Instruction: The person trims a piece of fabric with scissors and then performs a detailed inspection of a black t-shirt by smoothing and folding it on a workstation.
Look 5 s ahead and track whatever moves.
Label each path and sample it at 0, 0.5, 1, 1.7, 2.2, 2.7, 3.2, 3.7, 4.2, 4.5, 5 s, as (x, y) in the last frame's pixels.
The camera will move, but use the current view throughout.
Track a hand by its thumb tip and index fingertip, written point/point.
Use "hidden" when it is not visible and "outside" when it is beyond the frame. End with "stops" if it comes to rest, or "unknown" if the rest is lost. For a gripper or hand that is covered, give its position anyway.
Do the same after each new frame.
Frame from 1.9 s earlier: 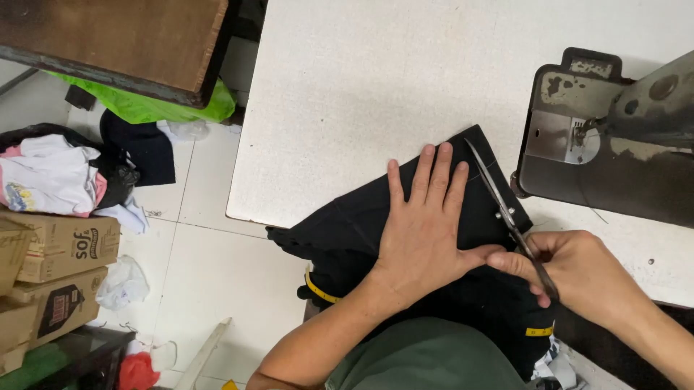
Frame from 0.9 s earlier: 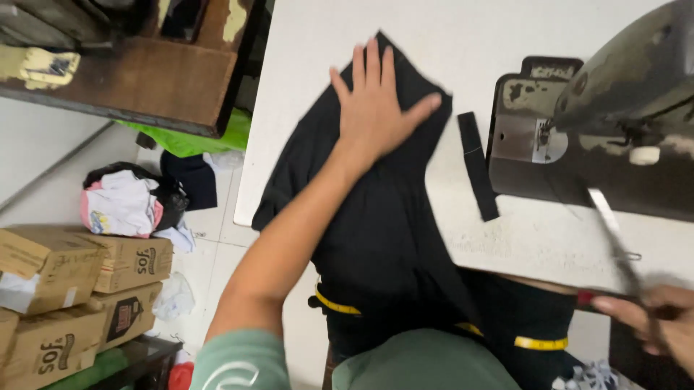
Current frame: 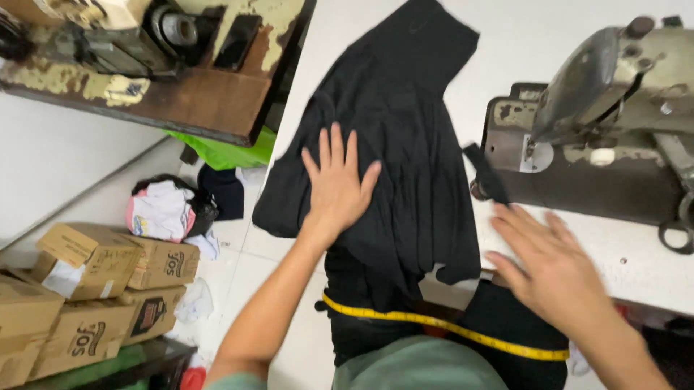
black t-shirt with green print: (385, 157) (381, 158) (377, 159) (389, 159) (387, 152) (386, 140) (372, 139) (390, 216) (369, 255) (359, 327) (418, 251)
right hand: (490, 261)/(495, 224) (510, 333)/(501, 320) (420, 276)/(413, 261) (447, 244)/(444, 253) (446, 245)/(439, 249) (528, 264)/(522, 261) (485, 256)/(477, 251) (378, 208)/(375, 217) (483, 248)/(447, 231) (350, 298)/(333, 290) (482, 197)/(446, 197)

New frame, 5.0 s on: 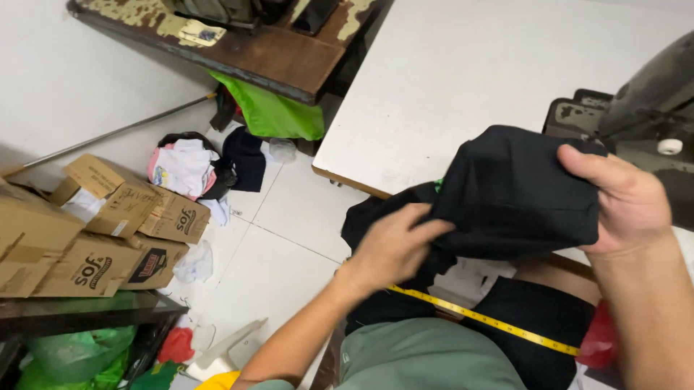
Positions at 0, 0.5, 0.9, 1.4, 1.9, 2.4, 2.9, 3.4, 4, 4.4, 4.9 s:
black t-shirt with green print: (493, 200) (477, 228) (502, 252) (529, 198) (461, 184) (511, 181) (398, 170) (505, 128) (451, 136) (448, 144) (486, 132)
left hand: (418, 237)/(445, 219) (465, 172)/(488, 182) (473, 149)/(525, 182) (375, 115)/(409, 128) outside (510, 189)/(477, 195) outside/(259, 17) (420, 58)/(415, 45) (463, 207)/(468, 193) (444, 217)/(461, 212) (389, 89)/(404, 81)
right hand: (566, 158)/(528, 158) (509, 262)/(472, 198) (500, 272)/(475, 239) (568, 243)/(551, 243) (572, 161)/(507, 180) (670, 195)/(583, 190) (523, 298)/(541, 295) (661, 156)/(680, 81) (473, 262)/(494, 235) (508, 246)/(507, 241) (571, 206)/(571, 190)

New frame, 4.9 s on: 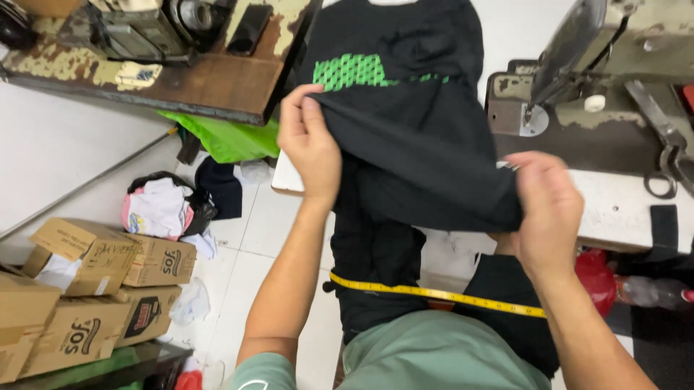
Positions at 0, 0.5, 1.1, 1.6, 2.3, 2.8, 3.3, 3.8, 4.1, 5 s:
black t-shirt with green print: (412, 125) (343, 144) (415, 140) (418, 125) (406, 125) (408, 123) (414, 121) (422, 109) (419, 112) (424, 134)
left hand: (306, 103)/(320, 92) outside (492, 81)/(507, 62) (518, 114)/(514, 118) (513, 100)/(506, 112) (512, 153)/(504, 115) (521, 149)/(529, 97) (539, 140)/(543, 91) (536, 142)/(543, 93) (468, 170)/(461, 134)
right hand: (511, 179)/(508, 164) (467, 206)/(462, 195) (542, 126)/(560, 119) (562, 125)/(573, 144) (513, 170)/(512, 161) (512, 198)/(507, 181) (557, 127)/(569, 125) (568, 138)/(574, 127) (565, 135)/(571, 134) (501, 235)/(489, 230)

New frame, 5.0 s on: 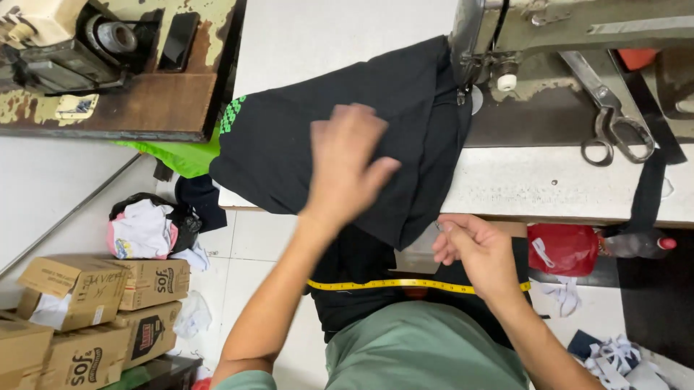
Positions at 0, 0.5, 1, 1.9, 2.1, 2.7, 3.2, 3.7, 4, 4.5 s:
black t-shirt with green print: (352, 135) (351, 137) (360, 140) (352, 134) (355, 125) (355, 129) (350, 127) (349, 131) (352, 126) (351, 118)
left hand: (398, 169)/(385, 133) (437, 184)/(445, 173) (438, 219)/(455, 213) (452, 181)/(451, 130) (453, 172)/(452, 120) (455, 191)/(445, 140) (453, 191)/(440, 137) (453, 194)/(441, 141) (455, 189)/(444, 137) (458, 163)/(445, 111)
right hand: (447, 226)/(438, 222) (429, 242)/(439, 272) (475, 182)/(482, 155) (458, 198)/(466, 164) (458, 191)/(466, 155) (461, 208)/(456, 181) (464, 170)/(468, 133) (459, 213)/(461, 175) (459, 212)/(462, 177) (460, 184)/(465, 150)

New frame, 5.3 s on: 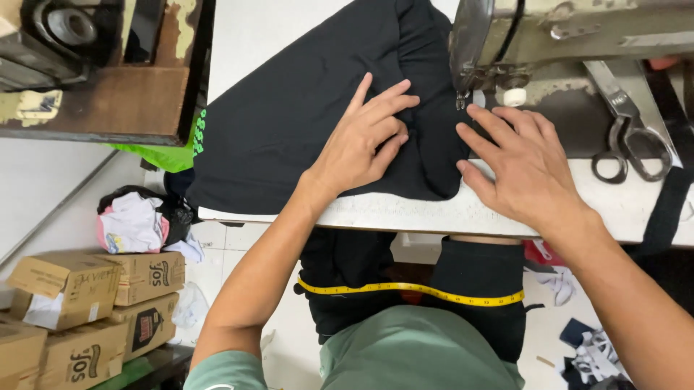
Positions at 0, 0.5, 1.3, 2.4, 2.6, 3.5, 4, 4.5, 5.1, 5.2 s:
black t-shirt with green print: (331, 114) (356, 185) (354, 185) (350, 166) (351, 157) (349, 136) (349, 138) (335, 133) (330, 146) (333, 145)
left hand: (403, 131)/(401, 140) (457, 306)/(460, 297) (441, 231)/(451, 218) (448, 184)/(449, 131) (448, 175)/(449, 121) (451, 166)/(454, 114) (264, 200)/(232, 116) (183, 155)/(162, 156) (430, 190)/(453, 195) (440, 182)/(451, 189)
right hand: (463, 162)/(461, 124) (455, 245)/(445, 243) (469, 242)/(469, 221) (451, 208)/(463, 169) (451, 209)/(461, 170) (457, 178)/(463, 143) (459, 162)/(462, 129) (448, 207)/(447, 198) (461, 236)/(445, 253) (456, 234)/(446, 255)

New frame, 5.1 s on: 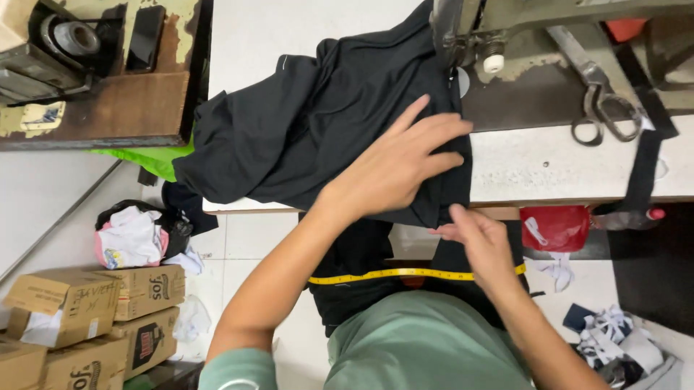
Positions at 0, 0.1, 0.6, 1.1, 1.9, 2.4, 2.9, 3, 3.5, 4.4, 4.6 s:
black t-shirt with green print: (331, 130) (334, 129) (340, 130) (335, 125) (335, 122) (332, 112) (331, 102) (331, 101) (335, 96) (333, 145) (333, 140)
left hand: (426, 160)/(447, 162) (435, 155)/(445, 159) (426, 186)/(425, 183) (433, 203)/(452, 195) (438, 185)/(437, 134) (440, 167)/(438, 116) (442, 145)/(439, 93) (439, 139)/(437, 92) (351, 122)/(363, 136) (434, 172)/(440, 155) (435, 172)/(441, 157)
right hand: (458, 210)/(444, 230) (453, 210)/(445, 231) (457, 223)/(470, 194) (462, 169)/(466, 139) (450, 185)/(454, 155) (452, 170)/(450, 145) (454, 146)/(449, 123) (455, 143)/(448, 119) (464, 137)/(457, 107) (466, 250)/(462, 220) (479, 203)/(483, 181)

